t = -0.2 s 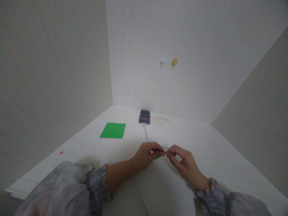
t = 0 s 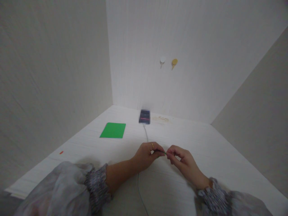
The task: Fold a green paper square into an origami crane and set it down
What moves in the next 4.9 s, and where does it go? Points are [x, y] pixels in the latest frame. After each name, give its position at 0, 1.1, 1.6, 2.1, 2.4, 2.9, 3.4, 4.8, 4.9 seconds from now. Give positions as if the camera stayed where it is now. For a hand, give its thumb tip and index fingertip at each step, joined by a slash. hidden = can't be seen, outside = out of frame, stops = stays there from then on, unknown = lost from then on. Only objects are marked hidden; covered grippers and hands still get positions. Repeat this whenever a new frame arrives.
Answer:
green origami crane: [159, 156] hidden [158, 157] [160, 157] [160, 158] [162, 151] [167, 148] [167, 153] [168, 152]
left hand: [164, 153]/[165, 154] [165, 155]/[164, 156] [165, 151]/[163, 154] [166, 151]/[159, 145] [167, 155]/[160, 147] [167, 156]/[159, 144] [165, 152]/[159, 150] [167, 160]/[164, 160] [167, 160]/[163, 159]
right hand: [167, 153]/[168, 159] [165, 157]/[167, 160] [166, 153]/[165, 158] [166, 151]/[166, 155] [165, 152]/[167, 157] [167, 152]/[167, 154] [170, 149]/[171, 154] [168, 150]/[166, 153] [169, 149]/[167, 152]

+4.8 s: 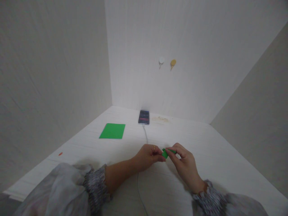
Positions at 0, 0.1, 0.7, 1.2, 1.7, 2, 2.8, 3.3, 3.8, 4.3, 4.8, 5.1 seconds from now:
green origami crane: [166, 153] [167, 153] [169, 152] [164, 155] [163, 160] [163, 164] [166, 169] stops
left hand: [166, 160]/[163, 160] [166, 160]/[163, 160] [163, 149]/[163, 155] [165, 157]/[163, 149] [164, 159]/[163, 151] [165, 164]/[164, 157] [165, 173]/[167, 169] [164, 170]/[165, 166] [163, 170]/[164, 167] stops
right hand: [167, 150]/[165, 153] [168, 149]/[166, 152] [170, 148]/[169, 152] [168, 152]/[164, 155] [164, 155]/[166, 164] [164, 156]/[167, 165] [170, 162]/[174, 170] [175, 163]/[174, 167] [176, 153]/[178, 165] [174, 161]/[176, 167] [177, 164]/[175, 160] [175, 165]/[174, 164]

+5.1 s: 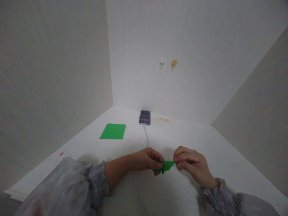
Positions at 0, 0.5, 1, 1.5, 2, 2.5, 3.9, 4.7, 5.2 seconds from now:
green origami crane: [165, 167] [165, 167] [165, 166] [165, 171] [166, 171] [167, 163] [164, 159] [164, 154] [165, 155]
left hand: [162, 168]/[164, 168] [161, 168]/[164, 169] [162, 167]/[165, 167] [163, 173]/[165, 172] [162, 171]/[163, 160] [163, 162]/[160, 151] [161, 159]/[159, 149] [159, 152]/[155, 146] [162, 153]/[158, 148]
right hand: [175, 163]/[175, 163] [180, 162]/[174, 166] [182, 151]/[175, 159] [169, 165]/[174, 174] [165, 166]/[169, 175] [170, 160]/[170, 167] [167, 157]/[167, 164] [173, 157]/[173, 163] [168, 152]/[167, 160]

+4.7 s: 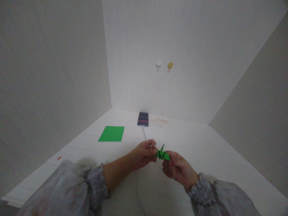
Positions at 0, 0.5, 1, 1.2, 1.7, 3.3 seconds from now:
green origami crane: [162, 154] [164, 156] [165, 153] [166, 152] [167, 150] [159, 147]
left hand: [157, 152]/[154, 147] [160, 154]/[156, 149] [157, 151]/[159, 146] [157, 149]/[158, 146] [152, 138]/[158, 144] [163, 152]/[160, 137]
right hand: [171, 157]/[171, 164] [166, 152]/[166, 161] [168, 153]/[166, 159] [169, 151]/[168, 157] [170, 151]/[170, 156] [164, 149]/[167, 154]

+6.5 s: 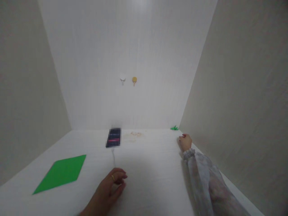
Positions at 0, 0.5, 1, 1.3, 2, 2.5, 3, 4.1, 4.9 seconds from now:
green paper sheet: [62, 172] [62, 172] [62, 172] [62, 172] [68, 169] [67, 169] [110, 166] [133, 166] [133, 175]
left hand: [122, 182]/[127, 179] [86, 185]/[91, 174] [69, 178]/[61, 179] [69, 178]/[64, 177] [63, 178]/[65, 177] [56, 180]/[58, 181] [78, 182]/[82, 179] [111, 183]/[116, 179] [109, 191]/[117, 174]

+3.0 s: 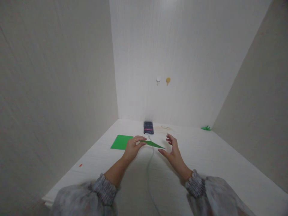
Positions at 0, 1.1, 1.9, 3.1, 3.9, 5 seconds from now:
green paper sheet: [152, 144] [169, 148] [169, 154] [167, 159] [171, 150] [169, 152]
left hand: [145, 142]/[145, 141] [163, 147]/[164, 147] [163, 150]/[164, 144] [164, 148]/[169, 146] [164, 148]/[168, 146] [166, 151]/[166, 148]
right hand: [161, 149]/[167, 135] [177, 150]/[173, 148] [177, 152]/[172, 148] [174, 161]/[168, 159] [175, 152]/[173, 149] [176, 151]/[178, 152]

